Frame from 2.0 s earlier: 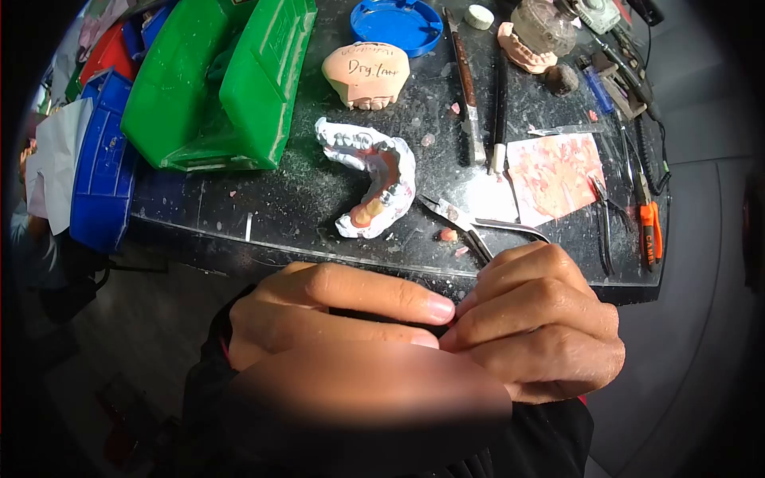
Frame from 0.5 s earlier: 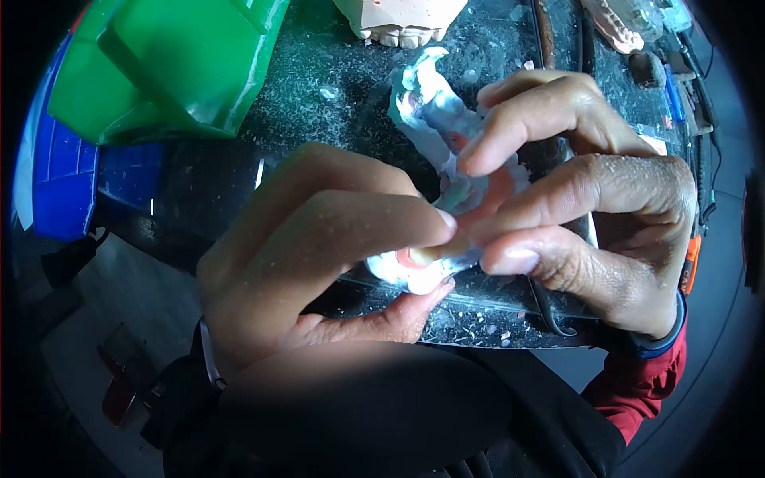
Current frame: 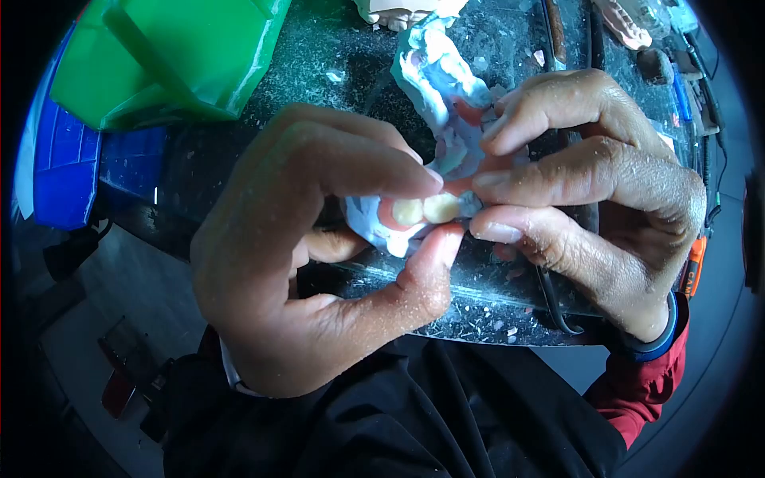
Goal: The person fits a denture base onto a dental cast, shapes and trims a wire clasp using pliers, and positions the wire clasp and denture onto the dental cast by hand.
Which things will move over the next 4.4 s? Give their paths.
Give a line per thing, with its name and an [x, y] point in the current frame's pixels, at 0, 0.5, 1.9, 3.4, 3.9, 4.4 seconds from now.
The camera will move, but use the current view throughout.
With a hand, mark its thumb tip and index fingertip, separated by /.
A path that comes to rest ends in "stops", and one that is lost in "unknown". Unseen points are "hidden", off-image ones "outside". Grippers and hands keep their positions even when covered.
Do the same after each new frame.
pale blue dental cast with pink denture: [445, 155] [443, 159] [479, 167] [469, 174] [487, 165] [488, 164]
left hand: [396, 245]/[416, 171] [377, 220]/[367, 139] [405, 232]/[405, 154] [414, 227]/[402, 162] [402, 244]/[424, 190] [406, 256]/[432, 184]
right hand: [496, 253]/[489, 201] [506, 259]/[490, 203] [525, 255]/[513, 190] [498, 264]/[513, 197] [503, 271]/[518, 202] [495, 270]/[515, 200]

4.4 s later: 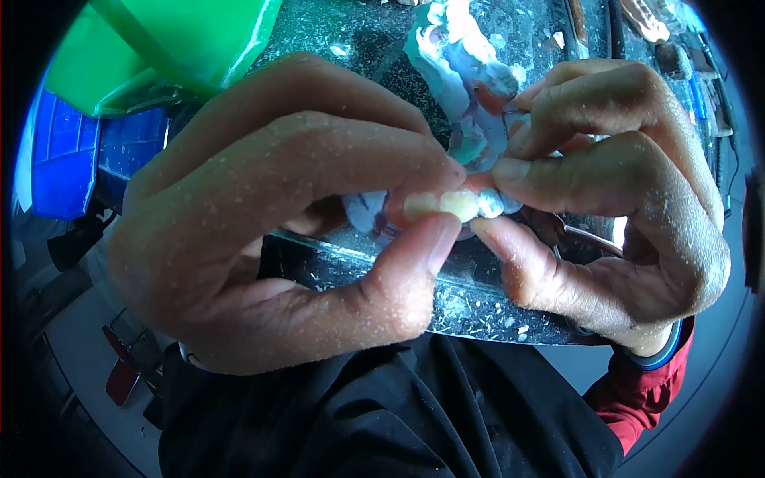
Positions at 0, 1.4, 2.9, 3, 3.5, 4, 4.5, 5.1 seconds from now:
pale blue dental cast with pink denture: [472, 131] [464, 142] [464, 147] [456, 134] [613, 81] [621, 87] [622, 109] [618, 126]
small bent wire clasp: hidden hidden hidden hidden hidden [625, 235] [622, 257] [603, 290]
left hand: [389, 237]/[415, 158] [410, 210]/[397, 156] [388, 229]/[394, 89] [377, 260]/[363, 79] [647, 300]/outside [631, 287]/outside [609, 286]/outside [662, 323]/outside
right hand: [491, 256]/[510, 178] [525, 239]/[518, 187] [523, 241]/[529, 187] [538, 248]/[545, 193] [618, 279]/[656, 227] [599, 302]/[647, 232] [597, 315]/[650, 254] [574, 349]/[637, 278]

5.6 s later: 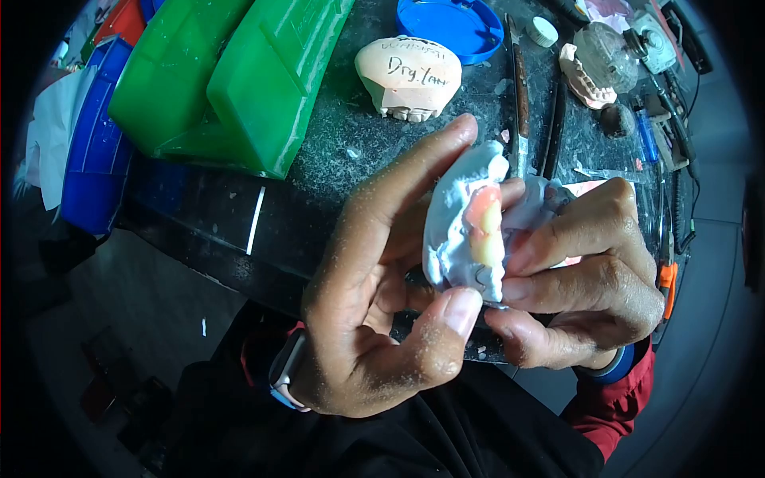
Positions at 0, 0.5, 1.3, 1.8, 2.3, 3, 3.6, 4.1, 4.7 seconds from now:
pale blue dental cast with pink denture: [482, 221] [504, 217] [504, 225] [498, 230] [499, 232] [511, 238] [473, 308] [478, 324] [496, 328]
left hand: [462, 308]/[388, 116] [475, 328]/[435, 111] [467, 315]/[410, 96] [459, 332]/[444, 105] [463, 343]/[440, 105] [474, 359]/[456, 103] [429, 377]/[485, 230] [424, 387]/[475, 288] [452, 403]/[473, 219]
right hand: [480, 336]/[512, 293] [487, 313]/[538, 282] [487, 314]/[531, 296] [484, 327]/[522, 299] [490, 333]/[531, 300] [493, 333]/[537, 295] [488, 352]/[532, 320] [460, 354]/[488, 349] [477, 359]/[506, 381]

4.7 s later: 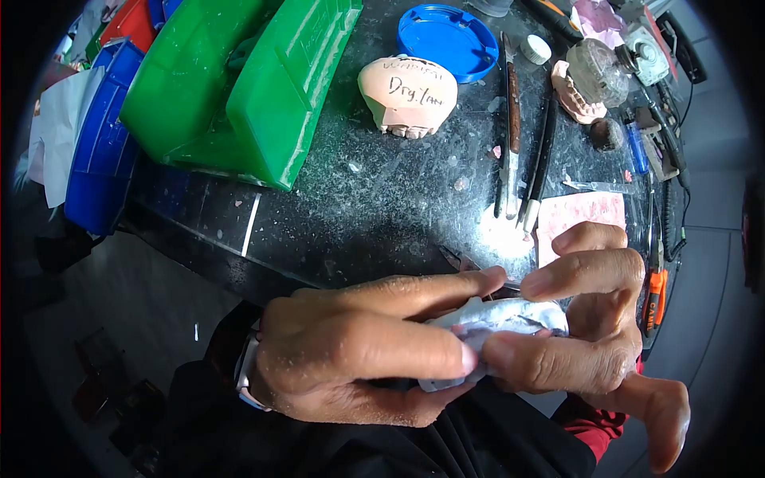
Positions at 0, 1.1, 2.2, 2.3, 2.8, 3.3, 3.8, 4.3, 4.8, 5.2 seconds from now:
pale blue dental cast with pink denture: [490, 327] [483, 330] [478, 332] [478, 335] [471, 339] [473, 337] [468, 303] [465, 308] [463, 310] [458, 308]
left hand: [451, 398]/[470, 230] [465, 377]/[456, 351] [449, 386]/[464, 351] [447, 386]/[457, 358] [465, 371]/[456, 364] [437, 374]/[441, 364] [442, 372]/[435, 316] [452, 365]/[444, 335] [435, 369]/[449, 316] [436, 370]/[437, 329]
right hand: [473, 358]/[500, 376] [490, 370]/[592, 399] [495, 370]/[676, 372] [493, 371]/[681, 372] [483, 366]/[701, 352] [480, 363]/[729, 327] [467, 338]/[696, 246] [471, 348]/[693, 250] [471, 352]/[702, 253] [474, 357]/[724, 296]

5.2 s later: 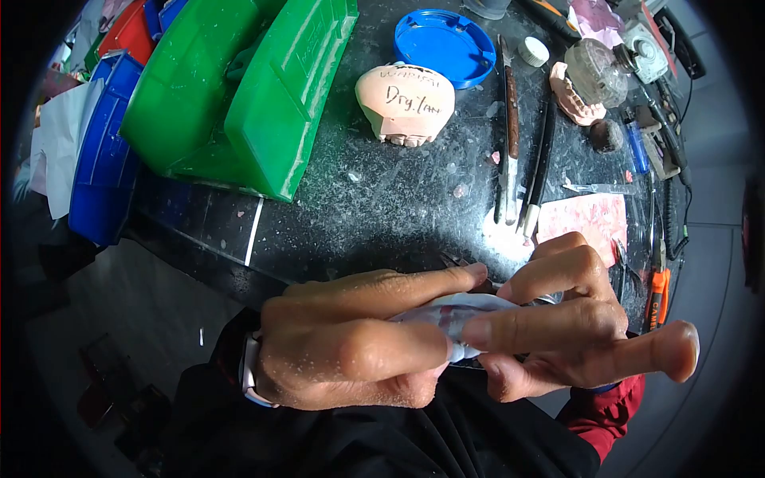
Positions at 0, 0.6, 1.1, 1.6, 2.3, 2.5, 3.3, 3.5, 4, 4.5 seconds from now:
pale blue dental cast with pink denture: [454, 318] [449, 323] [455, 322] [456, 330] [447, 336] [442, 337] [420, 332] [430, 325] [438, 338] [444, 352]
left hand: [435, 377]/[433, 338] [419, 372]/[434, 310] [428, 371]/[452, 297] [436, 373]/[454, 348] [433, 378]/[389, 331] [436, 388]/[380, 334] [413, 385]/[368, 232] [432, 392]/[380, 235] [441, 380]/[403, 230] [434, 388]/[449, 279]
right hand: [472, 364]/[720, 306] [469, 360]/[704, 261] [475, 356]/[700, 270] [481, 360]/[726, 262] [485, 367]/[740, 304] [481, 365]/[736, 310] [466, 392]/[606, 325] [473, 397]/[583, 349] [456, 402]/[714, 362] [514, 395]/[738, 293]

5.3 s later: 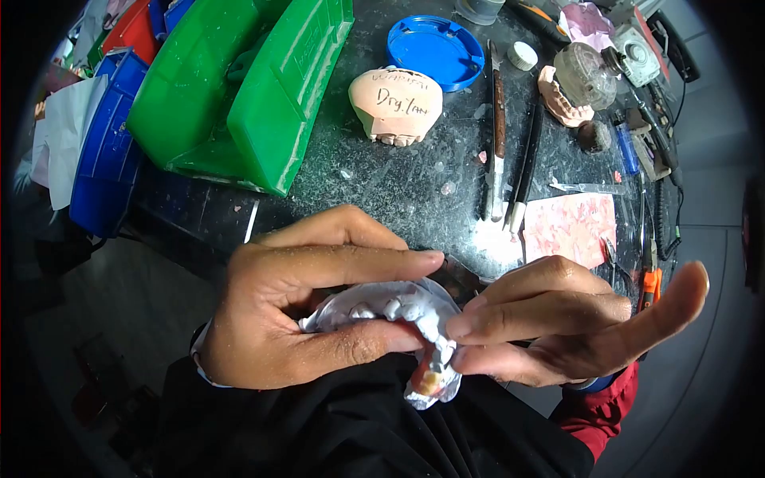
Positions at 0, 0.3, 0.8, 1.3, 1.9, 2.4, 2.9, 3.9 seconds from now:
pale blue dental cast with pink denture: [400, 323] [402, 308] [400, 284] [410, 258] [392, 254] stops
small bent wire clasp: hidden hidden [455, 301] [472, 265] [561, 377] [532, 423] [538, 477] outside
small dark metal pliers: [613, 263] [613, 263] [613, 263] [613, 263] [610, 269] [610, 271] [600, 407] [547, 464]
left hand: [399, 356]/[430, 265] [400, 332]/[419, 251] [405, 295]/[418, 227] [395, 256]/[407, 214] [508, 376]/[524, 380] [495, 429]/[510, 433] outside outside
right hand: [482, 350]/[707, 238] [488, 331]/[680, 171] [458, 296]/[563, 120] [483, 268]/[580, 110] [586, 406]/[637, 174] [607, 299]/[621, 299] [582, 425]/[595, 390] [528, 472]/[545, 430]

